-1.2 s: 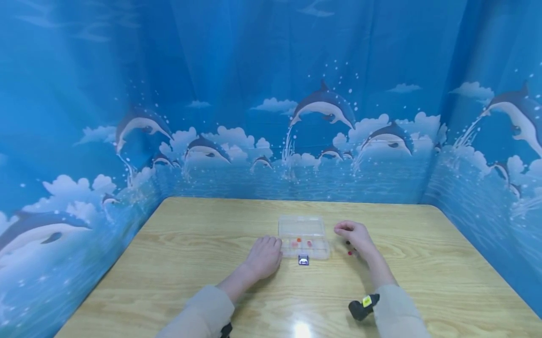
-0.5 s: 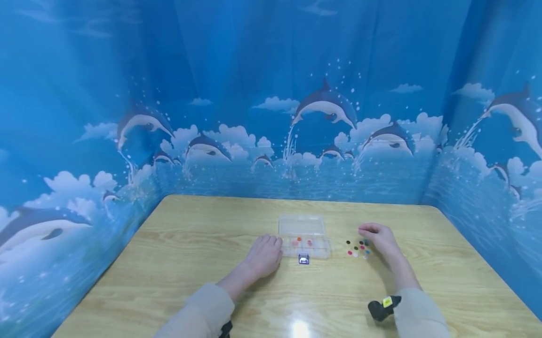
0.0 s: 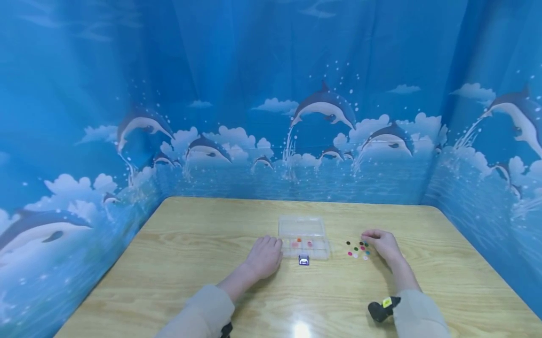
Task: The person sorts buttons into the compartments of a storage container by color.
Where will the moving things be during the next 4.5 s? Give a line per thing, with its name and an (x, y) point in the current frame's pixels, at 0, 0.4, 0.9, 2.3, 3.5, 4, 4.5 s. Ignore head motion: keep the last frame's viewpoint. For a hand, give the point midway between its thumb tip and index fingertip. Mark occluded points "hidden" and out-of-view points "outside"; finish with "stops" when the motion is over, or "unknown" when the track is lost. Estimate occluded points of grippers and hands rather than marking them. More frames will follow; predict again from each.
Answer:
black button: (361, 243) (361, 243) (361, 243) (361, 243) (348, 231) (337, 230) (332, 230)
right hand: (362, 236) (363, 239) (362, 242) (363, 242) (350, 231) (339, 230) (333, 231)

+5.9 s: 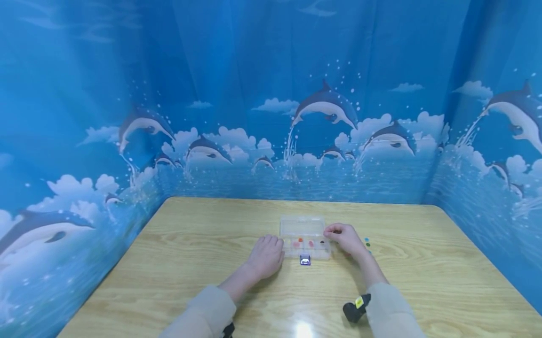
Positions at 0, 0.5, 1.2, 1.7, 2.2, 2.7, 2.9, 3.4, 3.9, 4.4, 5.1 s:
right hand: (324, 233) (336, 230) (352, 231) (354, 236) (351, 240) (349, 242) (349, 243) (350, 244) (352, 245) (351, 243) (346, 237)

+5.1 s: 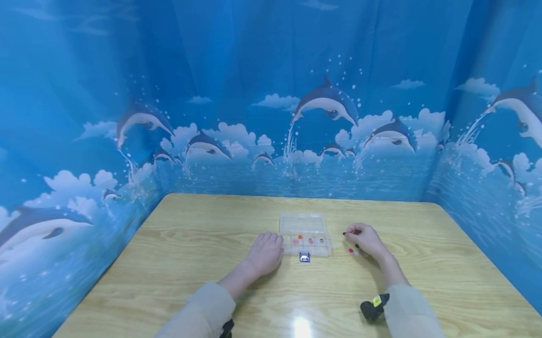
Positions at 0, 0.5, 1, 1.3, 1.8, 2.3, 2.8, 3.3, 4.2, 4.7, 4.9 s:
black button: (344, 233) (337, 232) (331, 229) (327, 230) (324, 235) (324, 243) stops
right hand: (345, 234) (339, 234) (332, 231) (328, 232) (324, 233) (332, 231) (344, 232) (358, 231) (371, 227) (366, 232) (366, 234)

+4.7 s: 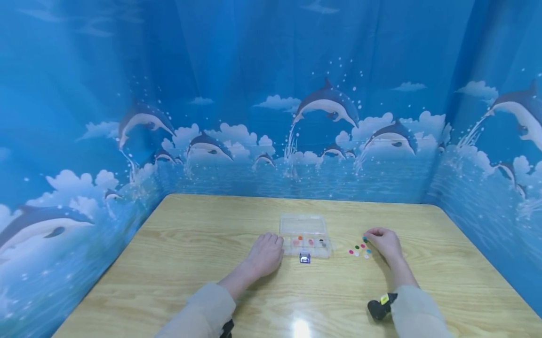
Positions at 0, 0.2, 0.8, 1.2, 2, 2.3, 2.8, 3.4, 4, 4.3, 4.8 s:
light blue button: (365, 238) (364, 237) (364, 238) (364, 239) (364, 237) (364, 235) (360, 231) (350, 229) (340, 231) (335, 232) (328, 237)
right hand: (367, 234) (366, 235) (366, 238) (367, 240) (366, 239) (366, 236) (361, 233) (351, 229) (340, 232) (336, 232) (330, 237)

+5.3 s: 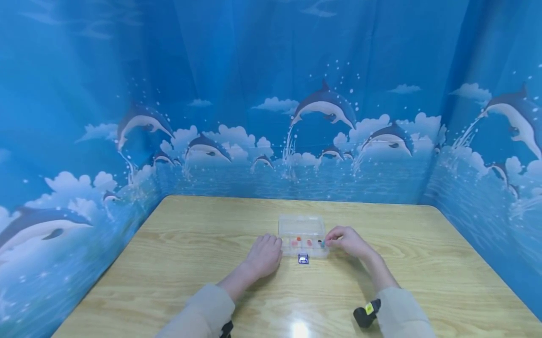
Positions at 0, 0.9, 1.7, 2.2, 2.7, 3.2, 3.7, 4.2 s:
light blue button: (324, 242) (321, 254) stops
right hand: (325, 242) (337, 234) (356, 231) (366, 236) (368, 242) (366, 248) stops

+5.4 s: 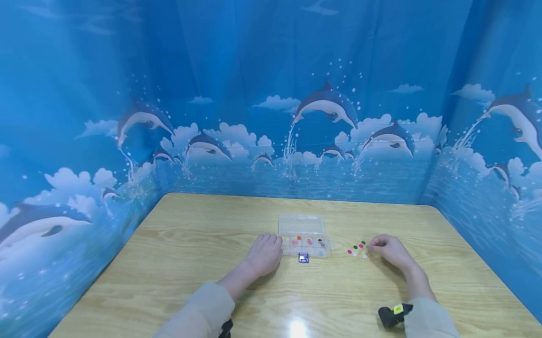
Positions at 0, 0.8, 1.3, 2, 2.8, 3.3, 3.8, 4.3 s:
light blue button: (368, 247) (357, 238) (347, 236) (334, 238) (325, 241) (323, 250) stops
right hand: (368, 248) (359, 239) (348, 238) (335, 238) (326, 241) (334, 238) (347, 238) (361, 237)

